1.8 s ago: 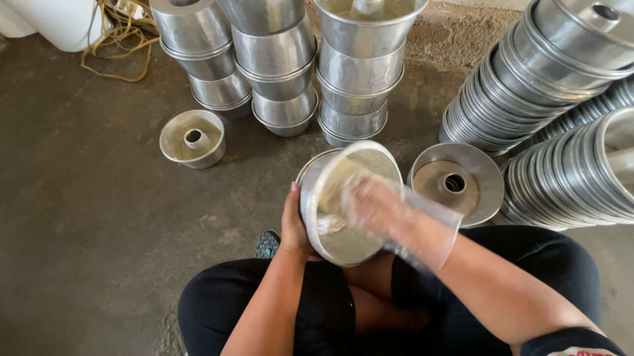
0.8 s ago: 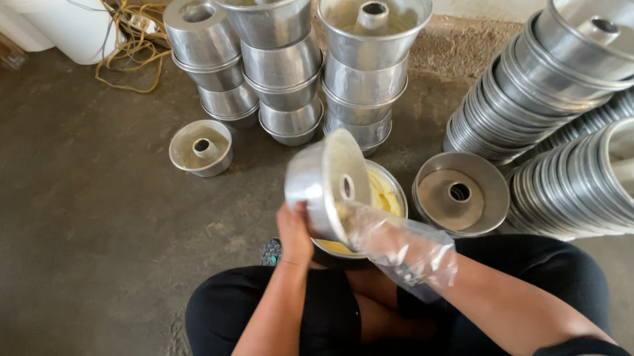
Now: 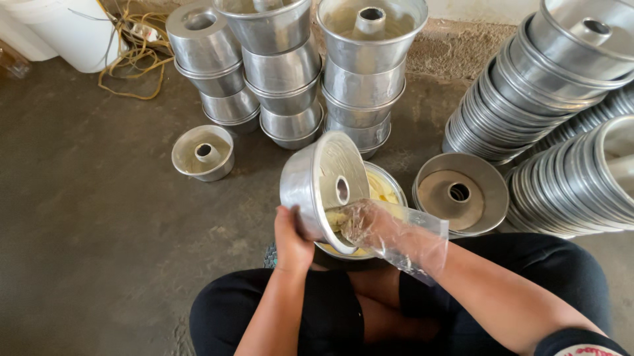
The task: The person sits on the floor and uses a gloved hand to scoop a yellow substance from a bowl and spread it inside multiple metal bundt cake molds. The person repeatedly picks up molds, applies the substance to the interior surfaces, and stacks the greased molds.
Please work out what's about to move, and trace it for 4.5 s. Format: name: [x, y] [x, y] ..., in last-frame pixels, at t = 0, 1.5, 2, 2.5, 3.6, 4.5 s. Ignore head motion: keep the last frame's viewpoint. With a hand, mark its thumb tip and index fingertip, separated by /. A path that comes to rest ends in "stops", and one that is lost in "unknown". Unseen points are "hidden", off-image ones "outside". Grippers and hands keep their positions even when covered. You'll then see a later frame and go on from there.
metal bundt cake mold: [325, 191] [348, 208] [307, 179] [202, 109] [185, 7] [188, 6]
left hand: [280, 204]/[300, 189] [308, 200]/[328, 202] [261, 199]/[278, 181] [169, 158]/[174, 144] [193, 43]/[164, 23] [249, 62]/[229, 42]
right hand: [347, 235]/[347, 212] [351, 234]/[342, 222] [350, 176]/[345, 166] [220, 91]/[206, 83] outside outside

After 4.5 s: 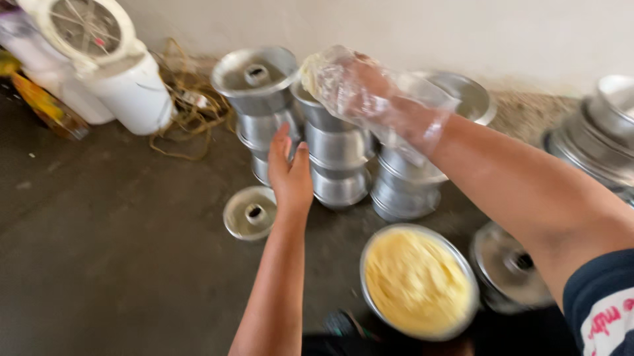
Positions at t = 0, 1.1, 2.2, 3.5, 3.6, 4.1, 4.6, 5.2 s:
metal bundt cake mold: [513, 265] [523, 275] [442, 272] [345, 242] [344, 242] [341, 241] [362, 254] [381, 272]
left hand: [302, 147]/[284, 127] [471, 249]/[467, 234] [417, 295]/[397, 258] [316, 264]/[329, 253] [316, 264]/[328, 253] [293, 267]/[308, 243] [306, 268]/[325, 247] [349, 289]/[366, 279]
right hand: [335, 68]/[323, 61] [558, 228]/[546, 222] [451, 266]/[436, 262] [432, 306]/[426, 301] [428, 307]/[422, 301] [406, 299]/[401, 303] [408, 310]/[399, 302] [390, 295]/[378, 292]

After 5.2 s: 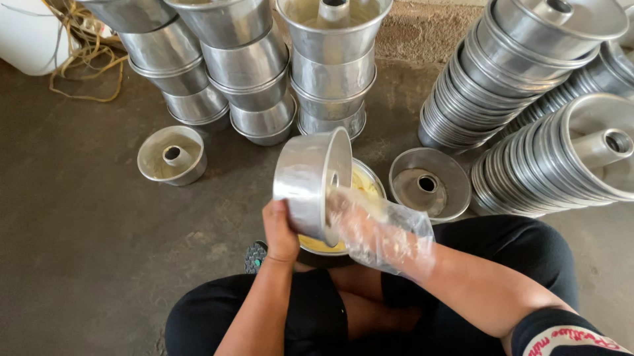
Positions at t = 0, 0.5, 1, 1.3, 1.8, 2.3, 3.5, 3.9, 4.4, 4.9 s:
metal bundt cake mold: [312, 186] [319, 169] [299, 183] [304, 178] [310, 173] [309, 192] [294, 181] [300, 190] [296, 184] [299, 183]
left hand: [278, 202]/[298, 194] [317, 208]/[308, 182] [266, 193]/[280, 188] [275, 197]/[286, 186] [306, 199]/[302, 179] [259, 182]/[278, 175] [252, 196]/[275, 192] [258, 192]/[277, 189] [257, 189]/[275, 187] [256, 190]/[276, 194]
right hand: [331, 212]/[321, 212] [353, 182]/[341, 185] [326, 195]/[318, 201] [324, 203]/[318, 209] [344, 181]/[334, 187] [329, 182]/[319, 179] [304, 219]/[293, 218] [343, 186]/[334, 188] [329, 230]/[315, 212] [314, 239]/[304, 229]

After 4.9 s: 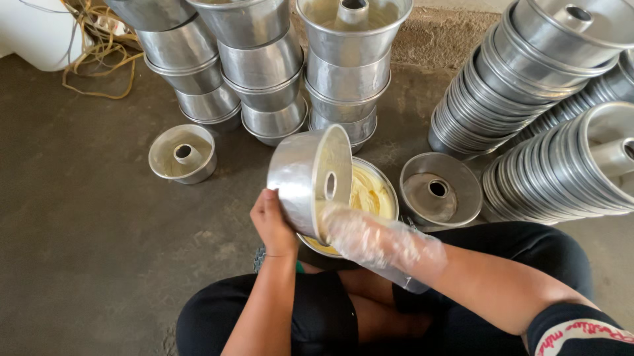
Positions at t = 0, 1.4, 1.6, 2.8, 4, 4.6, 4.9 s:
metal bundt cake mold: [309, 183] [309, 189] [332, 189] [371, 196] [373, 202] [376, 199] [351, 198]
left hand: [267, 188]/[286, 193] [272, 192]/[287, 187] [281, 187]/[304, 181] [365, 259]/[352, 216] [360, 224]/[361, 210] [364, 244]/[351, 202] [330, 203]/[334, 198]
right hand: [323, 239]/[313, 228] [334, 243]/[326, 236] [329, 229]/[323, 219] [357, 202]/[348, 190] [359, 198]/[349, 196] [376, 167]/[360, 171] [353, 200]/[347, 196]

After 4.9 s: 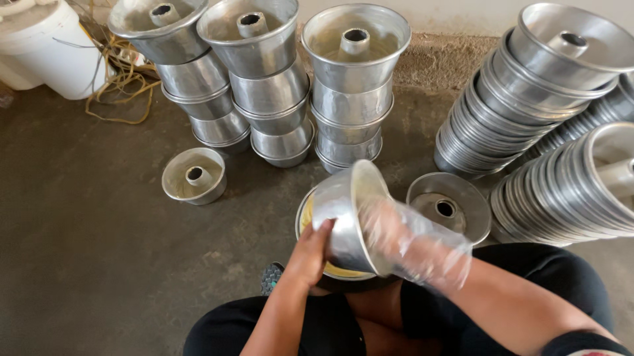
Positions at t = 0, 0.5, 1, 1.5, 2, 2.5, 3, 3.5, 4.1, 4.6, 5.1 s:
metal bundt cake mold: [352, 217] [351, 215] [339, 213] [319, 210] [266, 183] [251, 193] [258, 194] [255, 195] [255, 190] stops
left hand: [331, 222]/[336, 216] [321, 222]/[329, 214] [275, 203]/[305, 195] [273, 211]/[295, 202] [217, 206]/[235, 187] [223, 216]/[226, 213] [242, 219]/[237, 213] [246, 221]/[234, 221] [314, 191]/[314, 178] [422, 202]/[424, 194] [419, 203]/[421, 196]
right hand: [352, 219]/[347, 215] [358, 214]/[351, 210] [360, 210]/[353, 209] [338, 230]/[337, 224] [300, 200]/[296, 197] [257, 196]/[257, 195] [262, 202]/[264, 200] [257, 197]/[257, 195] [370, 180]/[367, 178] [444, 212]/[446, 212] [439, 201]/[439, 200]

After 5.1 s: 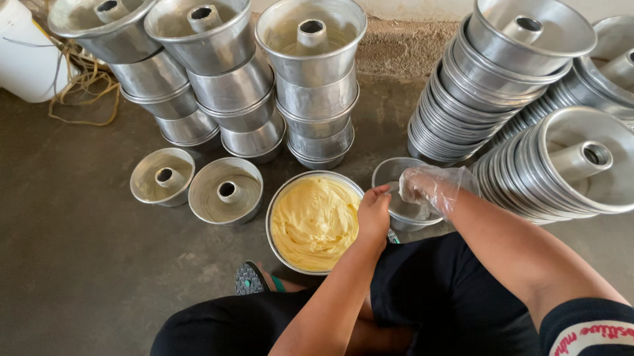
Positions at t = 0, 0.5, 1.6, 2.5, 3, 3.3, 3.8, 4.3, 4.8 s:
metal bundt cake mold: [408, 193] [412, 176] [337, 215] [257, 190] [245, 199] [259, 199] [280, 207] [286, 209] [285, 202]
left hand: [387, 196]/[389, 189] [373, 189]/[371, 179] [334, 264]/[316, 222] [221, 213]/[235, 191] [185, 219]/[208, 190] [200, 216]/[225, 192] [223, 215]/[246, 193] [241, 216]/[263, 201] [243, 212]/[267, 200]
right hand: [405, 193]/[406, 192] [401, 170]/[399, 167] [327, 196]/[324, 196] [329, 214]/[334, 210] [339, 210]/[343, 205] [331, 186]/[336, 181] [297, 247]/[298, 239] [293, 255]/[293, 248] [291, 242]/[289, 236]

